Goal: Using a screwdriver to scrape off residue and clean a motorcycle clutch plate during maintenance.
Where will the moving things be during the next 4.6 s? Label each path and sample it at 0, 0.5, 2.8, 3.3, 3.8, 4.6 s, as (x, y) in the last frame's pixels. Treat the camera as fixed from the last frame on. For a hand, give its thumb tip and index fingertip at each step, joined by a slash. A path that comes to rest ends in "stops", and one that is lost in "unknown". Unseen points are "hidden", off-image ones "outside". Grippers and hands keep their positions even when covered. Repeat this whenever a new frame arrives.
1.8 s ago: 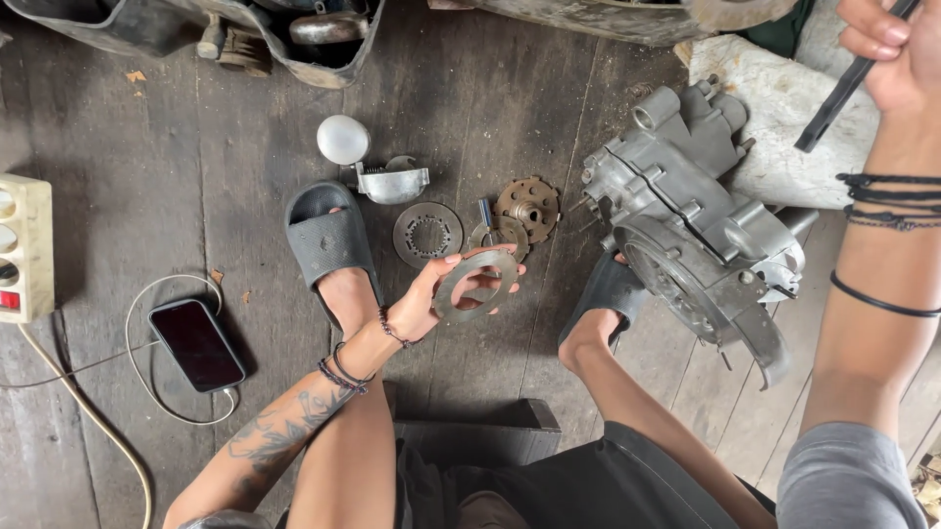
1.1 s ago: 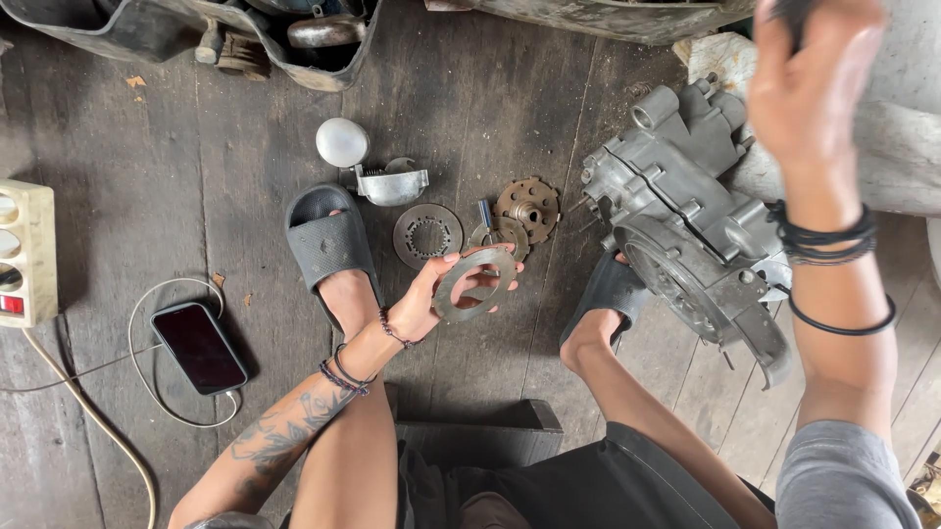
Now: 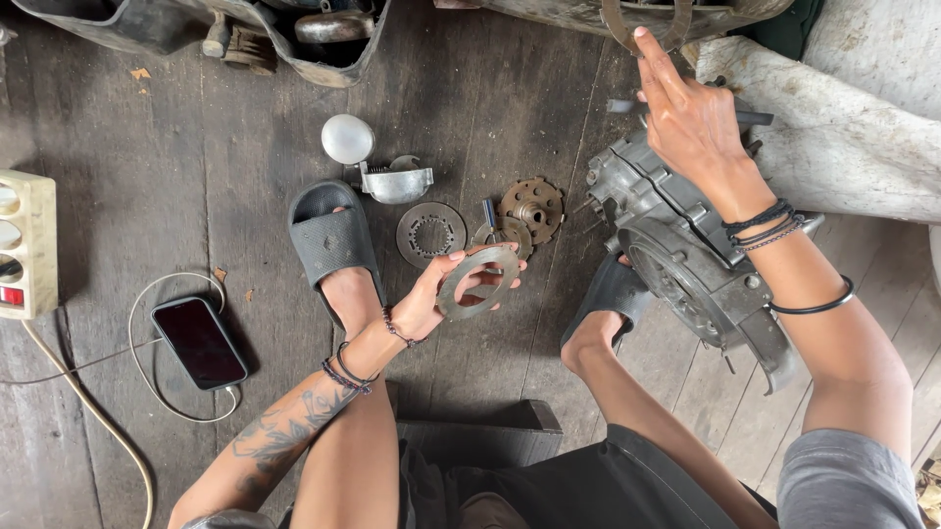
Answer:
smooth steel clutch ring: (479, 282) (464, 264) hidden hidden hidden hidden
brown tabbed clutch friction plate: (645, 15) hidden hidden hidden (868, 244) outside
black wire brush: (692, 112) (743, 34) hidden hidden (830, 368) outside
left hand: (461, 257)/(511, 248) (456, 238)/(482, 239) (593, 6)/outside outside (558, 1)/outside outside
right hand: (655, 90)/(648, 58) (717, 38)/(697, 13) unknown

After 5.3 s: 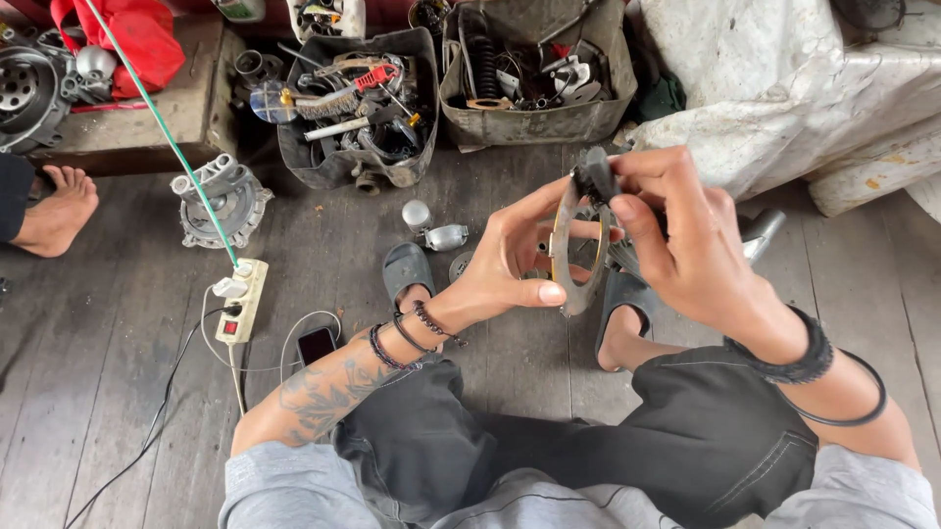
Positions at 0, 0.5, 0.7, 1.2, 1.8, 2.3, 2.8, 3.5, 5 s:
brown tabbed clutch friction plate: (582, 242) (552, 246) (552, 232) (550, 240) (537, 208) (557, 216) (554, 229) (554, 206) (535, 209)
black wire brush: (625, 206) (597, 224) (589, 250) (594, 222) (576, 263) (581, 243) (588, 249) (595, 254) (597, 232)
left hand: (565, 300)/(589, 179) (545, 301)/(571, 185) (551, 298)/(573, 178) (543, 295)/(569, 180) (545, 285)/(552, 150) (557, 299)/(565, 145) (550, 305)/(572, 167) (551, 283)/(552, 121) (536, 284)/(528, 117)
right hand: (622, 199)/(626, 169) (585, 216)/(585, 203) (570, 238)/(574, 222) (572, 227)/(575, 212) (566, 255)/(568, 243) (581, 249)/(587, 230) (574, 247)/(577, 231) (592, 257)/(596, 234) (591, 235)/(593, 216)

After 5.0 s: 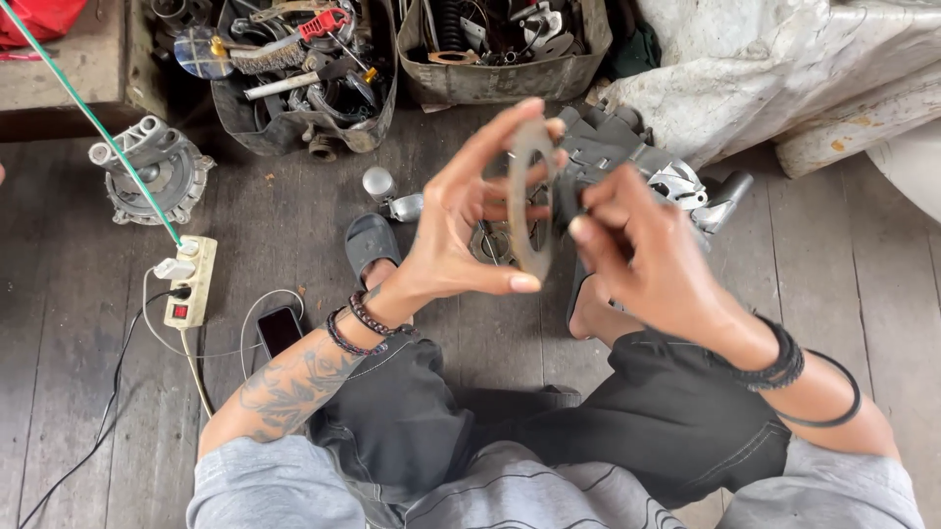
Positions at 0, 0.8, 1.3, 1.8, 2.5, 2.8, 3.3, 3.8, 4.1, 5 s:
brown tabbed clutch friction plate: (531, 203) (536, 213) (553, 217) (558, 216) (556, 231) (551, 230) (556, 232) (552, 256) (566, 248) (624, 164)
black wire brush: (595, 228) (609, 241) (609, 243) (615, 227) (599, 232) (595, 253) (600, 224) (612, 232) (710, 211) (729, 179)
left hand: (532, 284)/(523, 103) (529, 283)/(531, 116) (557, 298)/(565, 132) (557, 297)/(568, 132) (559, 314)/(575, 150) (560, 314)/(573, 147) (555, 315)/(575, 148) (534, 342)/(588, 177) (553, 344)/(581, 143) (484, 154)/(484, 176)
right hand: (589, 230)/(592, 210) (583, 207)/(593, 199) (585, 198)/(605, 187) (594, 192)/(609, 177) (593, 220)/(607, 206) (590, 238)/(602, 224) (588, 228)/(602, 221) (601, 235)/(613, 217) (702, 213)/(694, 159) (700, 154)/(682, 143)

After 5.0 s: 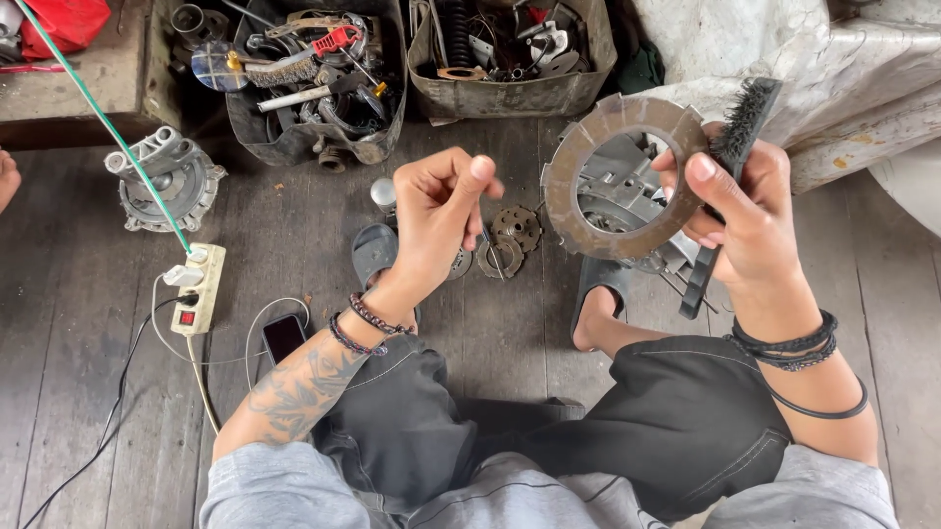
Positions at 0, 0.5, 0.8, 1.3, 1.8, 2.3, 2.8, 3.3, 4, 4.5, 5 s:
brown tabbed clutch friction plate: (625, 176) (593, 210) (557, 252) (545, 259) (542, 226) (567, 233) (557, 211) (540, 210) (544, 221) (532, 221) (494, 161)
black wire brush: (728, 191) (698, 209) (659, 233) (656, 231) (670, 206) (629, 203) (587, 276) (575, 287) (580, 213) (569, 205) (556, 263)
left hand: (489, 167)/(489, 188) (513, 234)/(556, 165) (500, 338)/(584, 209) (486, 336)/(584, 215) (503, 312)/(574, 124) (539, 316)/(594, 150) (552, 315)/(574, 136) (534, 307)/(554, 126) (537, 307)/(560, 137) (530, 296)/(551, 151) (507, 258)/(483, 87)
right hand: (699, 166)/(681, 156) (664, 191)/(647, 176) (627, 224)/(606, 183) (602, 244)/(611, 219) (675, 202)/(680, 159) (622, 202)/(646, 157) (574, 262)/(582, 220) (559, 269)/(564, 229) (567, 225)/(571, 177) (565, 204)/(570, 161) (541, 264)/(533, 229)

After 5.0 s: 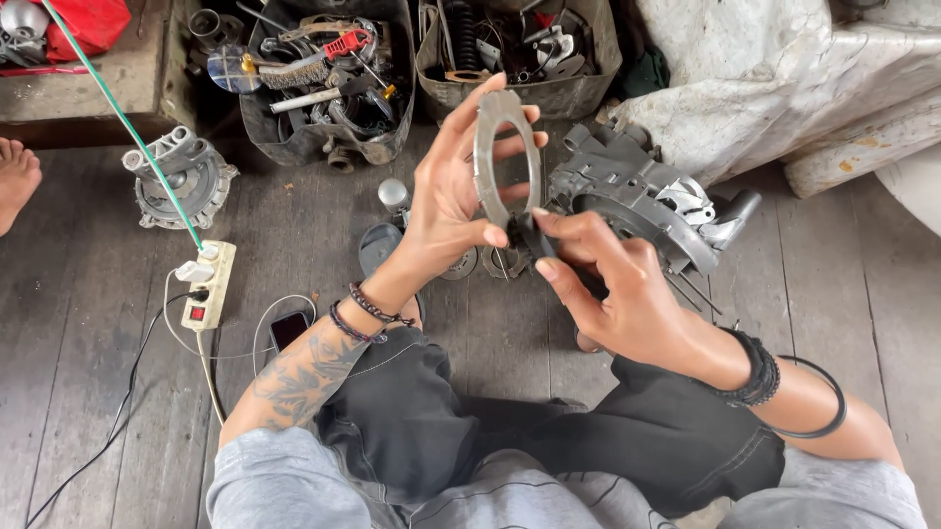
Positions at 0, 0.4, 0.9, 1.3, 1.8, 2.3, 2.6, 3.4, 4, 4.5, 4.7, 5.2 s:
brown tabbed clutch friction plate: (507, 162) (505, 166) (533, 206) (555, 213) (560, 231) (511, 239) (409, 239) (298, 257) (213, 246) (204, 278) (232, 274) (425, 339)
black wire brush: (566, 264) (570, 259) (607, 214) (611, 212) (614, 213) (582, 156) (525, 230) hidden hidden (530, 269) stops
blue-handled screwdriver: hidden hidden hidden hidden hidden hidden (499, 236) (499, 236) (512, 212) (419, 317) (405, 305) (475, 211)
left hand: (517, 258)/(499, 88) (520, 258)/(491, 87) (531, 289)/(535, 117) (547, 291)/(564, 137) (549, 308)/(570, 157) (485, 276)/(531, 190) (358, 241)/(438, 190) (247, 263)/(336, 193) (135, 267)/(247, 185) (109, 330)/(219, 212) (129, 326)/(254, 205) (346, 377)/(423, 321)
right hand: (551, 265)/(544, 230) (555, 257)/(549, 226) (589, 201)/(595, 161) (597, 191)/(606, 151) (589, 210)/(600, 167) (582, 165)/(586, 121) (534, 245)/(530, 212) (518, 261)/(525, 253) (488, 220)/(494, 217) (380, 347)/(376, 313) (367, 315)/(367, 305) (429, 188)/(408, 180)

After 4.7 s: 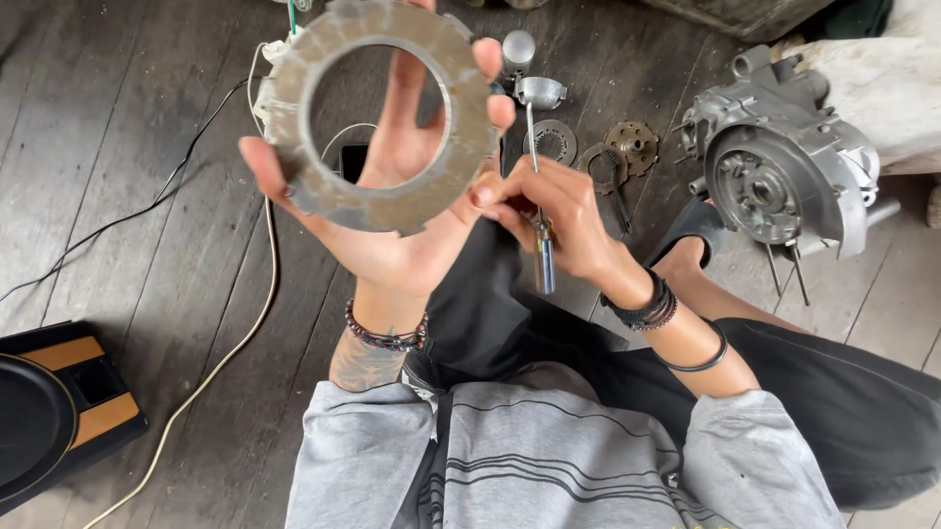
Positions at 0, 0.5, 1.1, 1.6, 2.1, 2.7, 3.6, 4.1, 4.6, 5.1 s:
brown tabbed clutch friction plate: (379, 118) (600, 280) (724, 338) (721, 269) (742, 251) (751, 229) (749, 243) stops
blue-handled screwdriver: (538, 213) (698, 126) outside (840, 350) (872, 324) (792, 317) (880, 319) (854, 314) (838, 319) (830, 314)
left hand: (247, 152)/(428, 23) (485, 291)/(605, 258) (655, 321)/(783, 282) (673, 233)/(763, 227) (698, 203)/(774, 219) (729, 186)/(767, 198) (737, 229)/(769, 211) (730, 225)/(759, 217) (729, 224)/(758, 218) (721, 226)/(752, 216)
right hand: (489, 210)/(497, 200) (661, 75)/(621, 51) outside (788, 277)/(786, 269) (800, 268)/(775, 267) (739, 266)/(764, 268) (797, 258)/(802, 263) (790, 252)/(820, 277) (790, 257)/(811, 286) (786, 254)/(802, 281)

